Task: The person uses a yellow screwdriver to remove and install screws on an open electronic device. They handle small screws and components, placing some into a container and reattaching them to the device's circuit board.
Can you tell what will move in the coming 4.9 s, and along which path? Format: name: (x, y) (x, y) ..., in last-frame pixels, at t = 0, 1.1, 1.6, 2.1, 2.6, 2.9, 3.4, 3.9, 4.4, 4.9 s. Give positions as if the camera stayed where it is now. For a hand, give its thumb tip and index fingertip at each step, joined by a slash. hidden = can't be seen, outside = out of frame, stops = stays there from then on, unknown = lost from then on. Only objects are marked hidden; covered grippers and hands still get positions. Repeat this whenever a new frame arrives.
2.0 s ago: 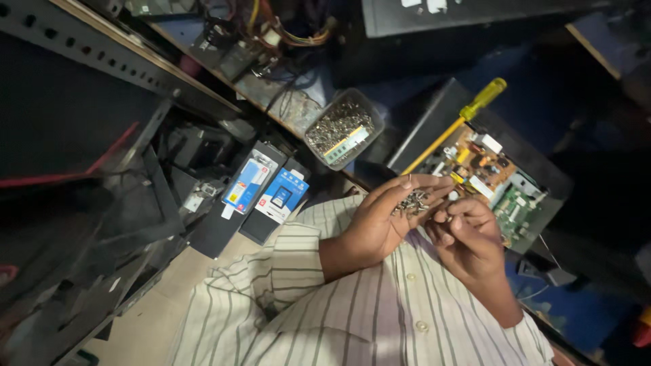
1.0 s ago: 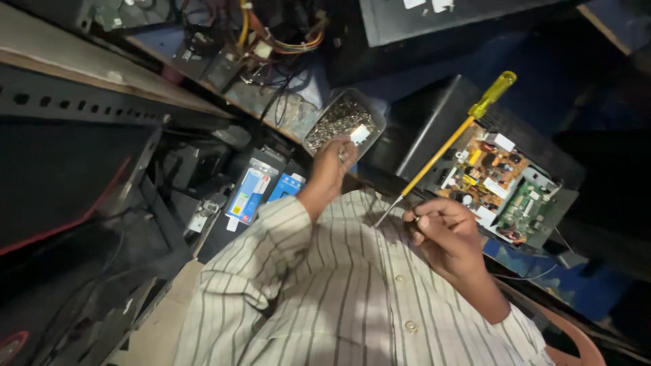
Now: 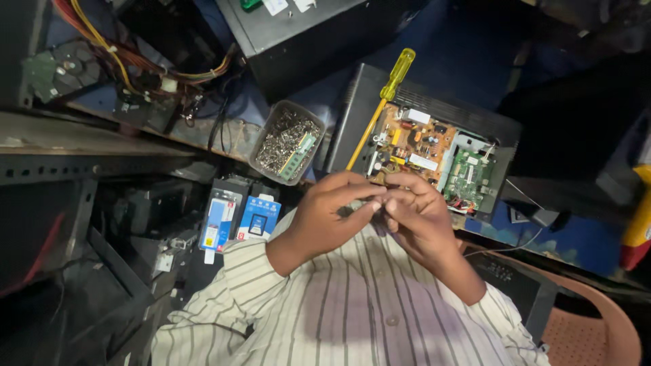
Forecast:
long yellow screwdriver: (372, 124) (391, 114) (492, 117) (559, 212) (555, 219) (553, 211) (538, 238) (516, 240) (536, 238) (533, 218)
small metal screw: (384, 200) (350, 192) (376, 190) (381, 178) (384, 182) (389, 182) (374, 172) (368, 170) hidden hidden
left hand: (374, 204)/(381, 186) (351, 201)/(358, 194) (377, 195)/(385, 189) (369, 180)/(375, 171) (375, 187)/(382, 178) (378, 188)/(385, 178) (365, 176)/(369, 167) (358, 172)/(364, 164) (373, 159)/(379, 148) (337, 126)/(347, 128)
right hand: (394, 204)/(390, 180) (408, 21)/(416, 37) (548, 93)/(545, 84) outside outside/(650, 248) outside (621, 280)/(647, 278) (579, 306)/(586, 287) (610, 293)/(622, 264) (617, 278)/(636, 251)

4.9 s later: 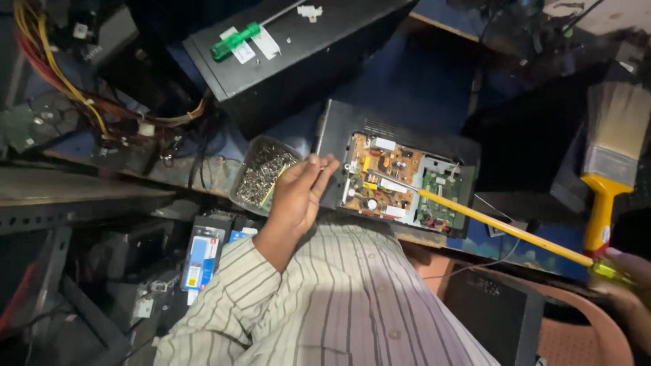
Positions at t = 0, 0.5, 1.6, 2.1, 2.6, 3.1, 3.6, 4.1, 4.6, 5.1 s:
long yellow screwdriver: (509, 230) (501, 217) (491, 214) (456, 220) (447, 228) (442, 229) (455, 230) (463, 215) (489, 209) (496, 187)
small metal screw: hidden hidden hidden (291, 162) (324, 165) (332, 170) (345, 176) (351, 159) (355, 163) (358, 162)
left hand: (314, 157)/(324, 157) (265, 162)/(264, 154) (224, 139)/(223, 133) (288, 161)/(293, 155) (318, 170)/(324, 164) (330, 174)/(338, 166) (340, 177)/(347, 165) (325, 179)/(322, 160) (356, 204)/(354, 169) (360, 203)/(360, 168)
right hand: (595, 282)/(607, 254) (565, 250)/(583, 234) (551, 262)/(560, 251) (519, 259)/(524, 237) (511, 266)/(518, 247) (509, 270)/(512, 254) (519, 268)/(521, 250) (529, 253)/(532, 239) (567, 249)/(573, 222) (576, 228)/(578, 194)

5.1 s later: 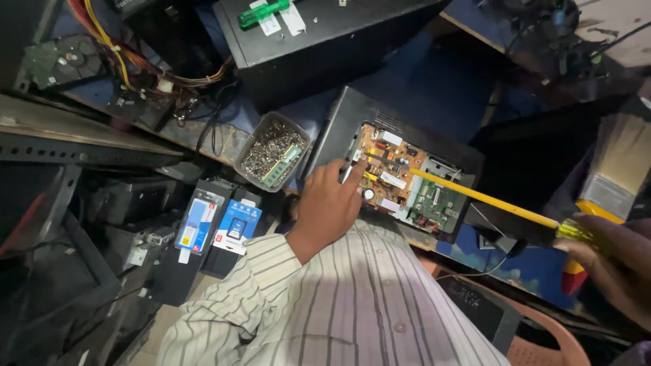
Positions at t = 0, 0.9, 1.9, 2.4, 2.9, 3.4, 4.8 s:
long yellow screwdriver: (493, 201) (494, 187) (487, 175) (467, 153) (466, 155) (463, 157) (443, 127)
left hand: (358, 194)/(364, 160) (364, 194)/(369, 160) (366, 194)/(372, 160) (365, 189)/(373, 159) (363, 188)/(368, 160) (357, 169)/(361, 148) (403, 145)/(438, 121)
right hand: (563, 253)/(572, 221) (562, 227)/(576, 194) (544, 216)/(562, 172) (519, 182)/(549, 144) (513, 185)/(545, 146) (518, 172)/(549, 134) (478, 129)/(540, 84)

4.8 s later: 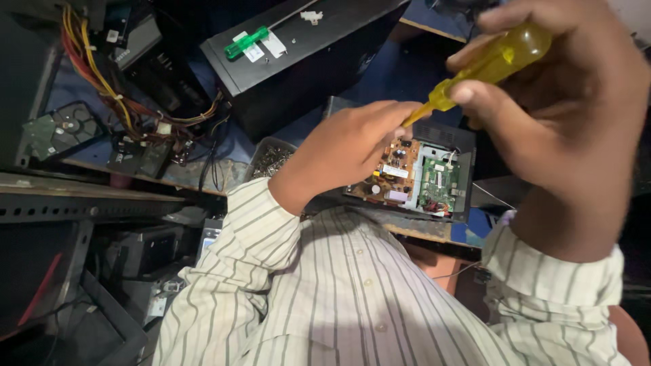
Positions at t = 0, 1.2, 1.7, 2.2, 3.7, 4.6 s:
long yellow screwdriver: (432, 105) (414, 97) (421, 92) (414, 109) (439, 106) (449, 130)
left hand: (398, 134)/(425, 104) (401, 127)/(407, 103) (398, 128)/(412, 88) (382, 145)/(385, 105) (360, 167)/(349, 156) (360, 167)/(350, 155)
right hand: (466, 92)/(509, 41) (437, 93)/(455, 40) (427, 74)/(459, 46) (416, 98)/(432, 62) (408, 88)/(435, 79) (423, 93)/(458, 110)

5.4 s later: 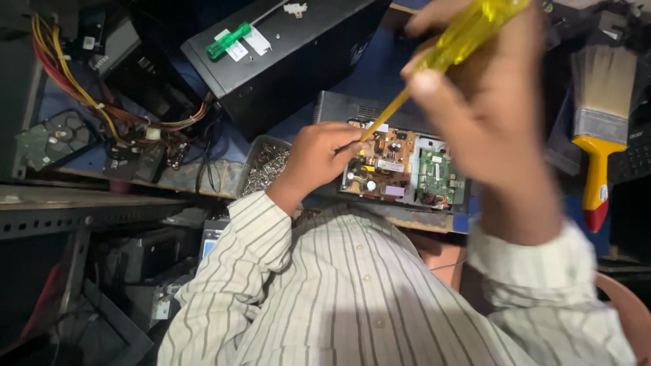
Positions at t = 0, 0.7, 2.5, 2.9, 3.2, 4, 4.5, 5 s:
long yellow screwdriver: (419, 79) (422, 94) (519, 159) (515, 162) (508, 167) (493, 170) (451, 185) (399, 190)
left hand: (363, 146)/(369, 135) (357, 165)/(350, 138) (326, 158)/(318, 145) (318, 154)/(314, 141) (319, 152)/(314, 139) (321, 158)/(312, 140) (342, 194)/(335, 174) (405, 220)/(406, 181)
right hand: (431, 72)/(474, 20) (502, 38)/outside outside/(637, 210) (647, 206)/(617, 192) (649, 211)/(614, 194) (615, 207)/(591, 195) (555, 206)/(549, 212) (419, 253)/(412, 239)

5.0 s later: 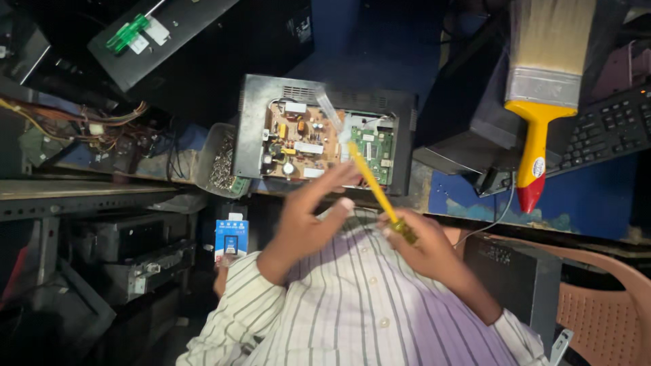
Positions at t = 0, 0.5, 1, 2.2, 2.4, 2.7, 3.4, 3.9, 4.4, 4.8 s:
long yellow screwdriver: (366, 171) (428, 137) (417, 141) (424, 153) (419, 147) (422, 140) (409, 157) (385, 180) (385, 177) (380, 179)
small silver screw: (156, 49) (156, 49) (156, 49) hidden hidden hidden hidden (302, 107) (299, 105) (297, 109)
left hand: (344, 202)/(344, 162) (252, 105)/(252, 93) (255, 142)/(248, 131) (255, 135)/(250, 122) (215, 105)/(207, 92) (182, 41)/(173, 32) (276, 76)/(280, 73) (299, 110)/(301, 99) (302, 110)/(307, 101) (303, 113)/(308, 103)
right hand: (385, 235)/(380, 220) (432, 209)/(431, 198) (418, 216)/(424, 204) (430, 224)/(435, 214) (428, 215)/(432, 205) (430, 211)/(432, 200) (420, 224)/(421, 211) (419, 232)/(419, 215) (419, 229)/(419, 211) (414, 230)/(411, 217)

